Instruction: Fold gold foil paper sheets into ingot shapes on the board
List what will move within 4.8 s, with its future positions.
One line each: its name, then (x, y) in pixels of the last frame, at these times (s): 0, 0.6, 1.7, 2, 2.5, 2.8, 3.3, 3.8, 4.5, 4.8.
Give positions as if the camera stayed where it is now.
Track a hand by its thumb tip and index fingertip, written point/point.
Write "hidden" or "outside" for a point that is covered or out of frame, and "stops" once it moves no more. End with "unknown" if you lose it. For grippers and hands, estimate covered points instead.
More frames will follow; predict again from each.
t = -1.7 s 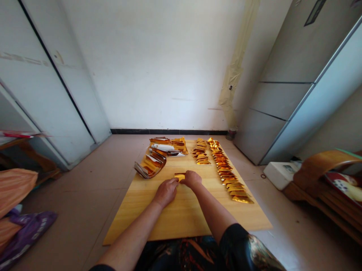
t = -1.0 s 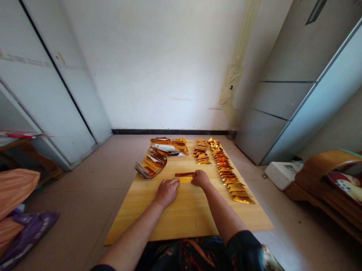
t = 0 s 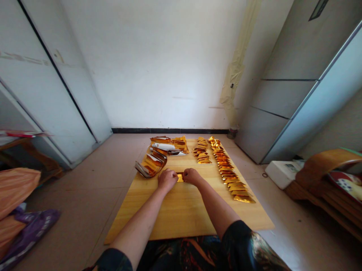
gold foil paper sheet: (180, 177) (179, 177) (179, 177) (182, 178) (184, 179) (184, 179) (184, 178) (185, 180) stops
left hand: (176, 177)/(176, 178) (172, 178)/(175, 177) (175, 182)/(176, 179) (175, 181)/(177, 182) (176, 186)/(178, 186) (177, 186)/(179, 187) (175, 187)/(179, 186) (180, 186)/(185, 182) (184, 195)/(185, 189) (185, 194)/(185, 188)
right hand: (185, 179)/(182, 179) (185, 179)/(182, 179) (187, 180)/(183, 179) (191, 176)/(187, 174) (191, 179)/(190, 174) (189, 182)/(189, 180) (189, 184)/(186, 183) (188, 187)/(187, 185) (195, 180)/(194, 173) (192, 178)/(188, 170)

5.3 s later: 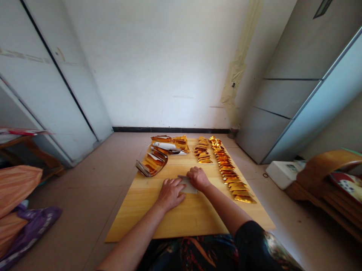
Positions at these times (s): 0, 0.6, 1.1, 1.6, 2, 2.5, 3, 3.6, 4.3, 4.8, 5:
right hand: (190, 177)/(188, 178) (187, 182)/(187, 183) (194, 182)/(191, 182) (194, 181)/(191, 180) (194, 182)/(193, 183) (196, 183)/(194, 182) (202, 178)/(197, 177) (189, 179)/(186, 180) (188, 182)/(189, 179) (199, 179)/(196, 176) (197, 187)/(192, 183)

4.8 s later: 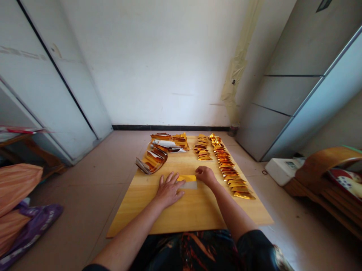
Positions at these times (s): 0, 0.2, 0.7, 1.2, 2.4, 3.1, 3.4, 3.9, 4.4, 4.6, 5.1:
gold foil paper sheet: (187, 181) (186, 181) (188, 181) (189, 181) (186, 179) (186, 179) (186, 178) (186, 179) (186, 179) (185, 179) (184, 174)
left hand: (182, 192)/(185, 181) (181, 191)/(184, 181) (183, 188)/(185, 188) (187, 187)/(186, 186) (181, 190)/(189, 186) (183, 189)/(190, 186) (183, 189)/(189, 187) (182, 189)/(190, 187) (182, 190)/(187, 190) (182, 189)/(188, 189) (181, 183)/(182, 183)
right hand: (198, 176)/(196, 173) (196, 184)/(192, 180) (195, 187)/(191, 184) (193, 185)/(191, 182) (191, 181)/(192, 180) (194, 180)/(193, 181) (197, 180)/(193, 181) (192, 184)/(193, 180) (193, 181)/(193, 180) (188, 183)/(192, 178) (191, 182)/(191, 184)

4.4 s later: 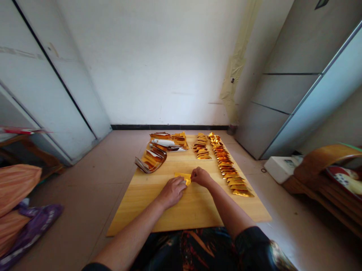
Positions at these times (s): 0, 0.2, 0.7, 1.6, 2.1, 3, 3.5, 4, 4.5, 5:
left hand: (181, 189)/(187, 189) (181, 188)/(187, 188) (180, 182)/(181, 182) (181, 185)/(184, 185) stops
right hand: (192, 180)/(192, 179) (187, 181)/(191, 177) (190, 180)/(190, 183) (189, 184)/(185, 185) (188, 187)/(185, 187) (186, 183)/(185, 185) (186, 184)/(185, 186) (186, 180)/(186, 182) stops

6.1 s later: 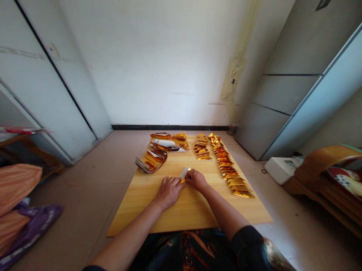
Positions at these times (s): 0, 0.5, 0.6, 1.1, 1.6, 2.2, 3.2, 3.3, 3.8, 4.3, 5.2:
left hand: (177, 189)/(186, 183) (177, 189)/(187, 184) (177, 189)/(187, 184) (177, 189)/(187, 184) (177, 189)/(186, 184) (177, 190)/(185, 187) (181, 182)/(182, 184) (181, 183)/(182, 186) (182, 186)/(180, 185) (182, 182)/(180, 183) (182, 182)/(180, 183)
right hand: (188, 179)/(187, 180) (188, 182)/(188, 180) (189, 182)/(188, 181) (193, 180)/(189, 180) (189, 181)/(189, 179) (186, 182)/(188, 180) (185, 182)/(188, 180) (185, 182)/(188, 180) (192, 186)/(191, 188) (189, 187)/(190, 189) (191, 185)/(190, 185)

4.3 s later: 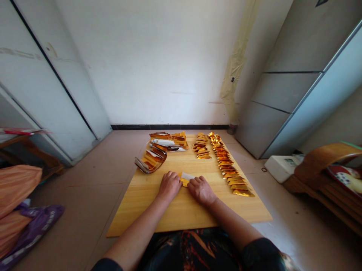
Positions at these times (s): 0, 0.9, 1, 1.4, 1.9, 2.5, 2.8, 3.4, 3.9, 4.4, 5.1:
right hand: (189, 187)/(190, 189) (190, 185)/(189, 185) (190, 188)/(189, 186) (189, 188)/(190, 189) (189, 180)/(189, 181) (192, 183)/(190, 184) (191, 182)/(189, 184) (191, 181)/(191, 182) (192, 181)/(191, 181) (194, 181)/(191, 181) (191, 183)/(191, 180)

